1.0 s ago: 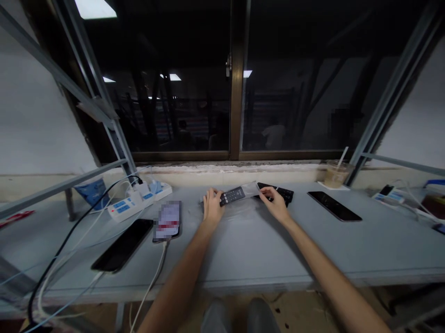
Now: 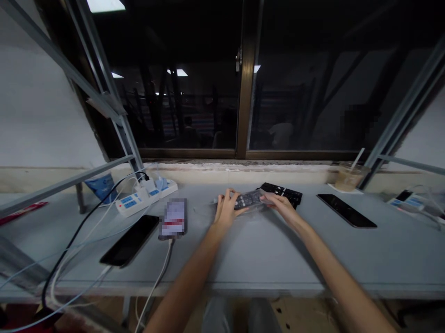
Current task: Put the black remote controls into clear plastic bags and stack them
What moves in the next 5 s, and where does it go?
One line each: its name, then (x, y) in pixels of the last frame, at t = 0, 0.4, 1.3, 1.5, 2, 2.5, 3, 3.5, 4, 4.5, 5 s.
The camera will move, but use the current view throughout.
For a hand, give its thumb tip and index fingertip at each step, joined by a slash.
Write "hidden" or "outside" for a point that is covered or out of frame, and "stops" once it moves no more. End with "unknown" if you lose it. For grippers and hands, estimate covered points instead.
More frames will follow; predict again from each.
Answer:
black remote control: (243, 201) (242, 200) (247, 195) (244, 196) (241, 198) (276, 187) (284, 189) (277, 194) (271, 199) (265, 204) (268, 201)
clear plastic bag: (245, 201) (244, 200) (247, 195) (244, 196) (240, 198) (240, 192) (235, 201) (231, 209) (233, 205) (215, 200) (221, 202)
left hand: (247, 209)/(242, 197) (245, 208)/(242, 197) (248, 202)/(250, 189) (245, 205)/(245, 192) (242, 204)/(244, 192) (240, 199)/(238, 191) (235, 204)/(233, 196) (244, 219)/(248, 213) (242, 211)/(247, 208) (223, 201)/(226, 199) (234, 211)/(232, 212)
right hand: (267, 195)/(260, 198) (265, 195)/(257, 196) (271, 193)/(265, 197) (265, 194)/(260, 197) (263, 195)/(259, 200) (296, 174)/(286, 178) (299, 174)/(296, 175) (280, 201)/(278, 194) unknown

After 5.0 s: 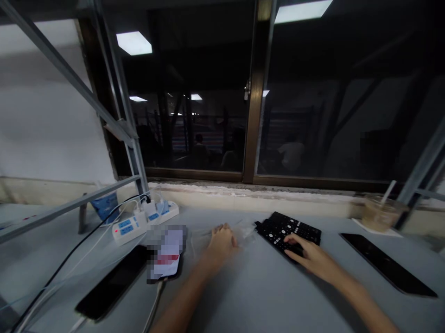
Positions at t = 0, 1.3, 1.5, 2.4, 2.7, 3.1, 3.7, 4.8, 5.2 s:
black remote control: (280, 240) (272, 239) (274, 237) (284, 222) (289, 220) (289, 223) (283, 225) (292, 240) (289, 241)
clear plastic bag: (224, 235) (217, 230) (220, 234) (230, 233) (221, 227) (221, 213) (225, 234) (231, 236) (227, 239)
left hand: (239, 249)/(236, 249) (225, 228)/(229, 226) (230, 236)/(238, 235) (242, 238)/(253, 233) (227, 227)/(241, 218) (237, 233)/(244, 233) (240, 244)/(249, 243) (246, 247)/(258, 235) (258, 255)/(257, 245)
right hand: (289, 251)/(284, 243) (286, 251)/(279, 240) (291, 245)/(280, 232) (301, 234)/(294, 220) (305, 234)/(297, 218) (299, 236)/(292, 221) (308, 243)/(284, 232) (314, 225)/(304, 227) (308, 226)/(303, 228)

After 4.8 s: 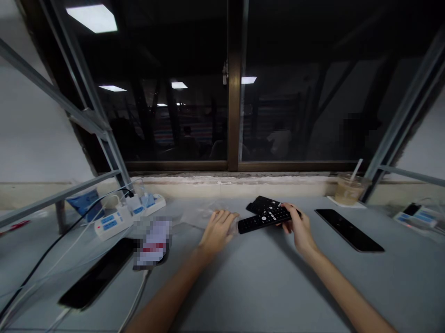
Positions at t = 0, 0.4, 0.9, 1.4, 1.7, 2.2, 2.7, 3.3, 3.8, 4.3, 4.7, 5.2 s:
black remote control: (268, 219) (266, 220) (251, 229) (240, 234) (240, 235) (245, 231) (251, 217) (240, 228) (236, 229) (234, 235) stops
clear plastic bag: (213, 221) (211, 224) (208, 228) (212, 229) (216, 226) (221, 226) (233, 221) (240, 228) (239, 229) (239, 233) stops
left hand: (228, 229)/(239, 218) (239, 235)/(239, 227) (239, 236)/(238, 228) (240, 235)/(243, 225) (242, 239)/(246, 226) (241, 235)/(243, 219) (240, 233)/(233, 215) (242, 237)/(241, 218) (245, 239)/(245, 220) (245, 245)/(242, 228) (247, 249)/(238, 234) (247, 246)/(238, 231)
right hand: (287, 203)/(280, 206) (282, 205)/(279, 207) (268, 218)/(258, 219) (263, 232)/(251, 216) (258, 235)/(244, 219) (263, 225)/(249, 215) (279, 207)/(267, 204) (261, 227)/(253, 219) (258, 228)/(253, 224) (260, 218)/(252, 224) (255, 235)/(252, 230) (256, 230)/(252, 225)

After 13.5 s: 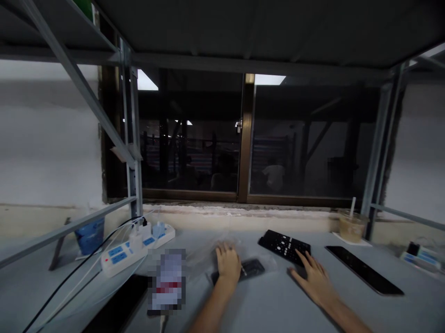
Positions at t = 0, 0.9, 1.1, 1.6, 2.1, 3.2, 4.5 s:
black remote control: (282, 251) (270, 249) (273, 244) (273, 238) (281, 229) (274, 233) (274, 229)
clear plastic bag: (221, 249) (220, 252) (217, 251) (220, 251) (229, 246) (233, 254) (228, 255)
left hand: (235, 254)/(232, 244) (233, 251)/(228, 240) (229, 250)/(220, 238) (231, 250)/(234, 244) (238, 246)/(241, 245) (254, 257)/(253, 251) (252, 256)/(252, 245)
right hand: (291, 267)/(296, 250) (277, 260)/(277, 253) (281, 250)/(276, 243) (295, 249)/(274, 237) (302, 243)/(285, 235) (284, 247)/(281, 231) (287, 243)/(286, 231)

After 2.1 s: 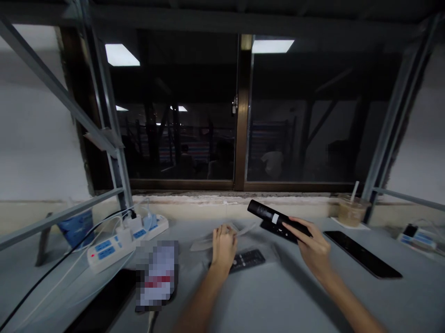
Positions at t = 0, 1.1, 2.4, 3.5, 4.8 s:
black remote control: (279, 220) (271, 225) (270, 221) (282, 238) (272, 243)
clear plastic bag: (224, 237) (228, 245) (223, 246) (222, 246) (218, 246)
left hand: (233, 237)/(236, 236) (249, 248)/(249, 241) (247, 247)/(248, 236) (256, 254)/(252, 242) (252, 254)/(248, 247)
right hand: (301, 233)/(283, 226) (281, 238)/(278, 222) (285, 235)/(283, 222) (293, 227)/(293, 226) (279, 234)/(265, 235)

